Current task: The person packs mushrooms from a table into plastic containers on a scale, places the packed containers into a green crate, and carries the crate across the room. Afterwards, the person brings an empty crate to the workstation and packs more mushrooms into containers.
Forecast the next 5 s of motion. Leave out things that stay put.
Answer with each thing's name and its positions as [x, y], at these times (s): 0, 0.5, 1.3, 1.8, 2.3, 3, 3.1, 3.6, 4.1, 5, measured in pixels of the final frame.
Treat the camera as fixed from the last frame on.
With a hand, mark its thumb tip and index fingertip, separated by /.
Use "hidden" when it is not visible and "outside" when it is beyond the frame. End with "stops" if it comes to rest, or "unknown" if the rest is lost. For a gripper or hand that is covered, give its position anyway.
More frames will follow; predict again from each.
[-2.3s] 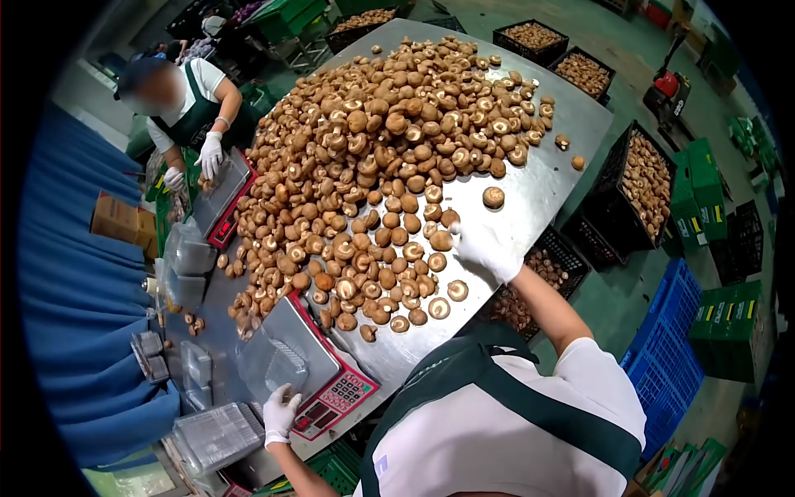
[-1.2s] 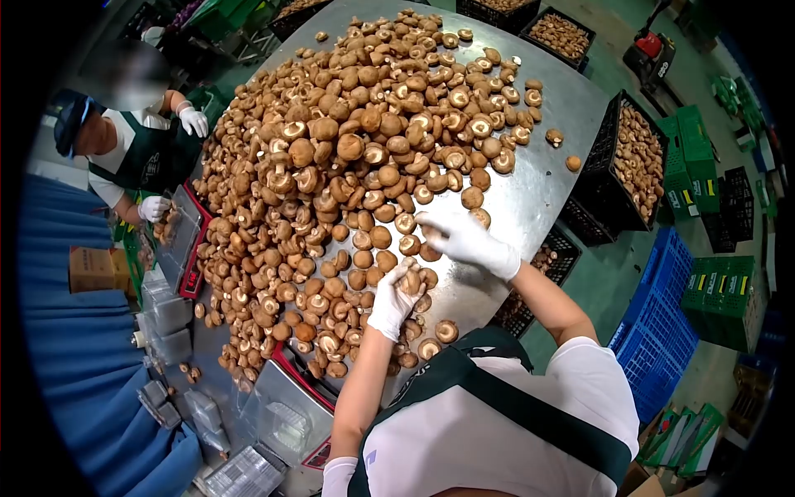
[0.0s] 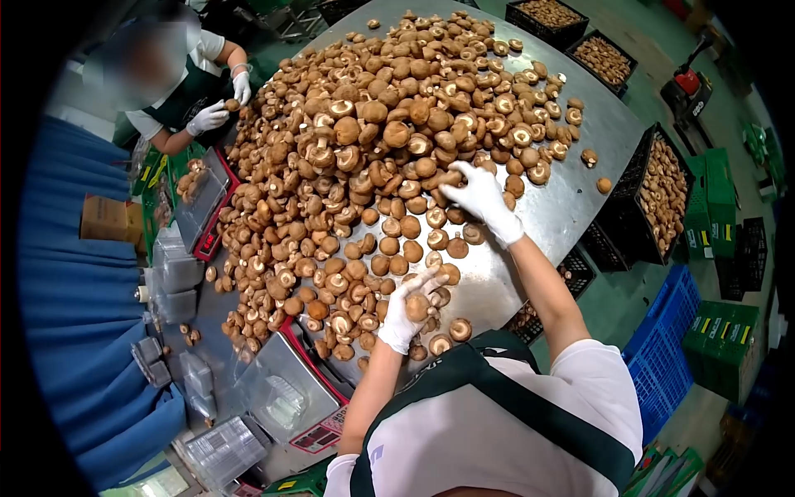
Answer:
handful of brown mushrooms: [419, 304] [410, 307] [404, 299] [391, 305] [387, 308] [399, 319] [399, 320] [403, 315] [299, 387] [299, 395]
handful of brown mushrooms: hidden hidden hidden hidden hidden [401, 247] [399, 247] [412, 266] [305, 370] hidden
left hand: [415, 279]/[436, 268] [379, 279]/[408, 277] [373, 295]/[401, 278] [358, 302]/[381, 279] [357, 308]/[376, 282] [371, 327]/[385, 290] [371, 328]/[385, 290] [373, 323]/[384, 290] [267, 420]/[249, 398] [296, 413]/[269, 403]
right hand: [442, 191]/[448, 171] [427, 189]/[428, 160] [414, 232]/[406, 214] [409, 213]/[412, 197] [431, 211]/[434, 211] [406, 255]/[398, 233] [403, 256]/[399, 233] [414, 248]/[397, 251] [297, 356]/[293, 364] [325, 257]/[325, 229]

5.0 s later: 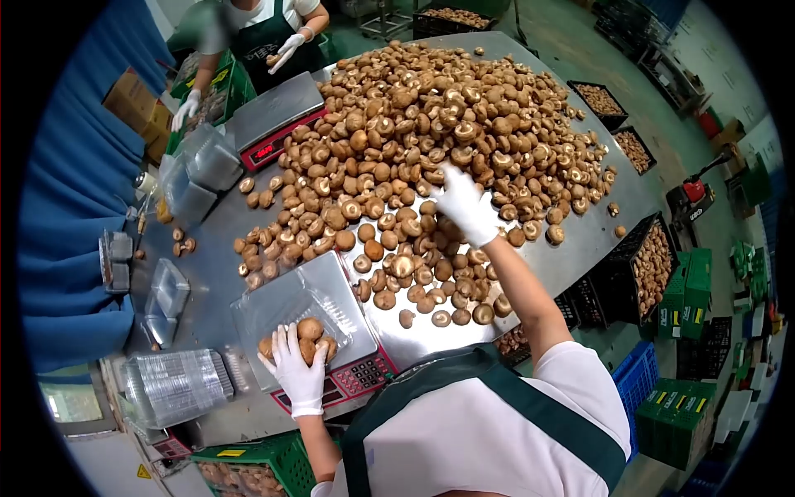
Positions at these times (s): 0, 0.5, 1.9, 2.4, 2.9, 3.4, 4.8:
handful of brown mushrooms: hidden hidden [450, 188] [471, 203] [321, 314] [222, 356] [144, 436]
handful of brown mushrooms: hidden hidden [498, 205] [502, 222] [392, 273] [271, 339] [291, 330]
left hand: [324, 347]/[291, 327] [400, 276]/[379, 249] [462, 185]/[458, 187] [477, 195]/[477, 192] [306, 306]/[306, 293] [212, 358]/[211, 351] [138, 430]/[130, 428]
right hand: [431, 192]/[440, 169] [468, 174]/[475, 150] [501, 190]/[499, 181] [508, 198]/[498, 195] [386, 263]/[370, 259] [257, 359]/[252, 337] [303, 272]/[305, 252]

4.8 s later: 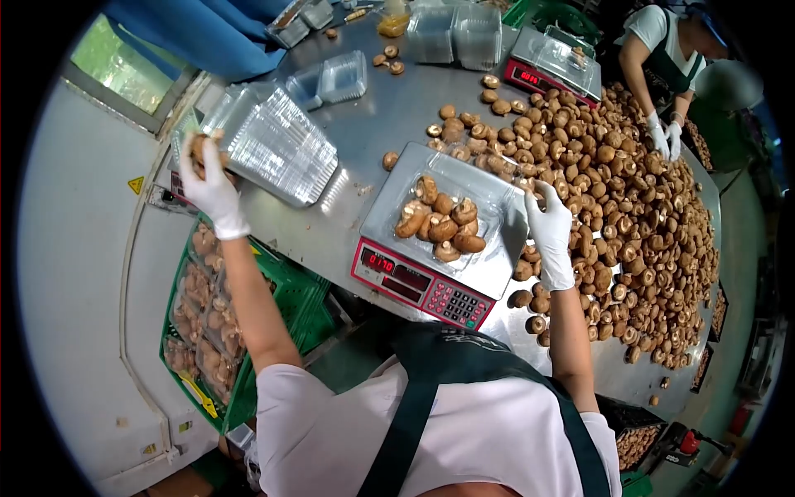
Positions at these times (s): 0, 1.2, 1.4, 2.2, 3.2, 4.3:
handful of brown mushrooms: [205, 152] [233, 133] [233, 133] hidden hidden hidden
brown mushroom: hidden [239, 124] [239, 124] hidden [431, 182] [405, 195]
left hand: [211, 139]/[202, 129] [420, 195]/[410, 173] [434, 201]/[432, 177] [222, 117]/[215, 118] [420, 187]/[431, 165] [364, 204]/[376, 200]
right hand: [525, 193]/[535, 182] [497, 220]/[501, 199] [487, 221]/[491, 196] [650, 334]/[630, 310] [602, 318]/[605, 314] [494, 214]/[494, 197]

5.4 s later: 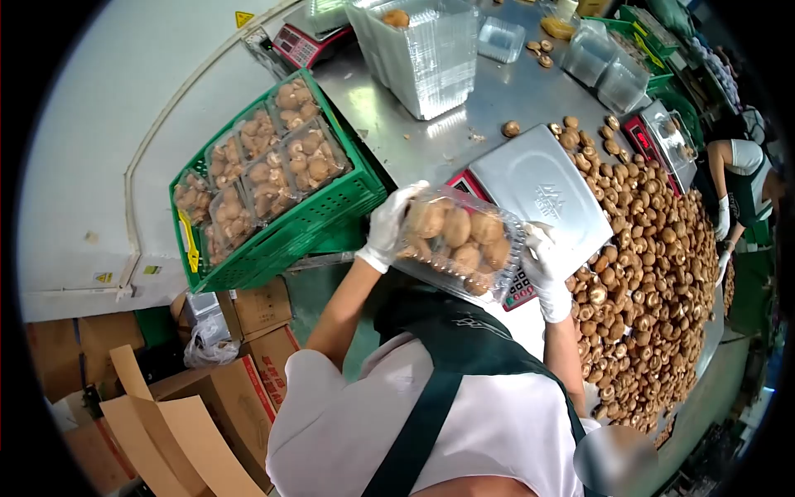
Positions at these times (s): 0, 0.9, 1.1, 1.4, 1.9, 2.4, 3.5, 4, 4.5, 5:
clear plastic clamshell container: [457, 242] [288, 235] [248, 236] [189, 247] [204, 246] [204, 246] [215, 262] [226, 302] [343, 465] outside
green crate of packed mushroom containers: [267, 180] [267, 180] [267, 180] [267, 180] [256, 184] [267, 182] [272, 197] [210, 231] [281, 411] [335, 491]
handful of brown mushrooms: [457, 242] [287, 235] [247, 237] [188, 247] [204, 246] [204, 246] [215, 262] [230, 301] [353, 455] outside
left hand: [412, 202]/[422, 187] [256, 230]/[291, 204] [225, 248]/[238, 232] [168, 245]/[172, 244] [188, 262]/[182, 264] [185, 233]/[187, 234] [183, 252]/[195, 259] [176, 340]/[200, 353] outside outside
right hand: [524, 241]/[526, 240] [321, 274]/[316, 267] [330, 275]/[323, 269] [381, 293]/[380, 288] [397, 308]/[397, 304] [333, 136]/[342, 128] [276, 96]/[290, 107] [178, 118]/[198, 120] [183, 351]/[195, 337] outside/[234, 484]

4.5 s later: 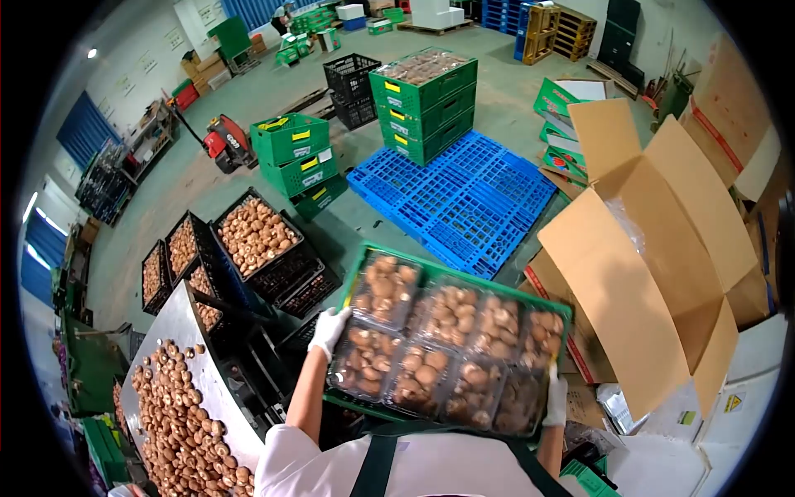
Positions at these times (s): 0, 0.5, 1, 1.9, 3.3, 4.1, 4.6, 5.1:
clear plastic clamshell container: [364, 360] [323, 337] [340, 182] [364, 67] [409, 73] [403, 71] hidden hidden
green crate of packed mushroom containers: [447, 345] [378, 272] [375, 150] [403, 69] [412, 71] [402, 74] [382, 76] [382, 76]
handful of brown mushrooms: [364, 360] [322, 342] [337, 205] [362, 84] hidden hidden hidden hidden
left hand: [349, 311]/[349, 314] [279, 313]/[284, 320] [287, 172]/[293, 176] [341, 59]/[342, 63] [377, 69]/[382, 74] [375, 71]/[379, 78] [374, 89]/[377, 94] [413, 208]/[416, 212]
right hand: [553, 365]/[547, 374] [464, 209]/[473, 222] [458, 101]/[462, 115] [468, 52]/[472, 63] [445, 40]/[456, 46] [436, 43]/[444, 46] [391, 50]/[389, 45] [331, 110]/[328, 110]

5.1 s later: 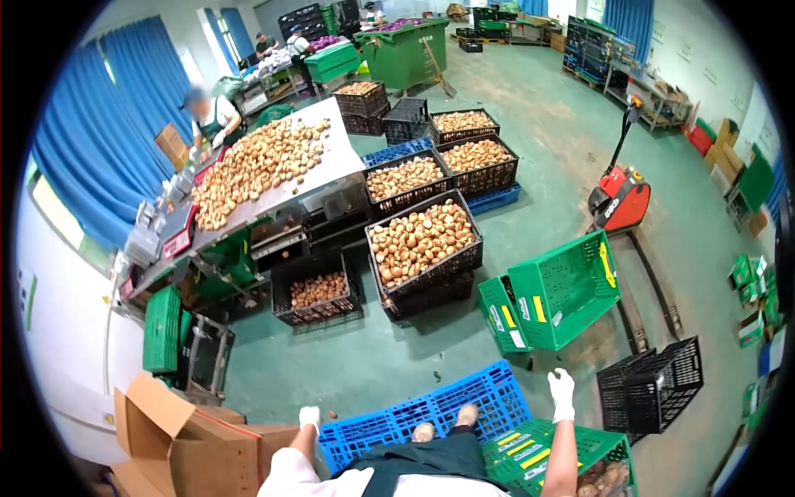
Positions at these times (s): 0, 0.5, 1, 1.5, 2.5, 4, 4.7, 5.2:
empty green crate with yellow handles: [565, 288] [565, 282] [565, 278] [545, 301] [221, 270] [134, 308] [137, 306] [140, 295]
left hand: [320, 416]/[318, 417] [365, 427]/[364, 432] [387, 408]/[387, 413] [406, 369]/[406, 376] [239, 350]/[244, 341] [169, 369]/[179, 375] [135, 317]/[132, 317] [136, 233]/[135, 232]
right hand: [549, 374]/[556, 369] [528, 313]/[542, 310] [538, 309]/[543, 310] [565, 275]/[566, 280] [215, 227]/[222, 232] [125, 343]/[128, 340] [158, 298]/[158, 296] [197, 272]/[200, 273]

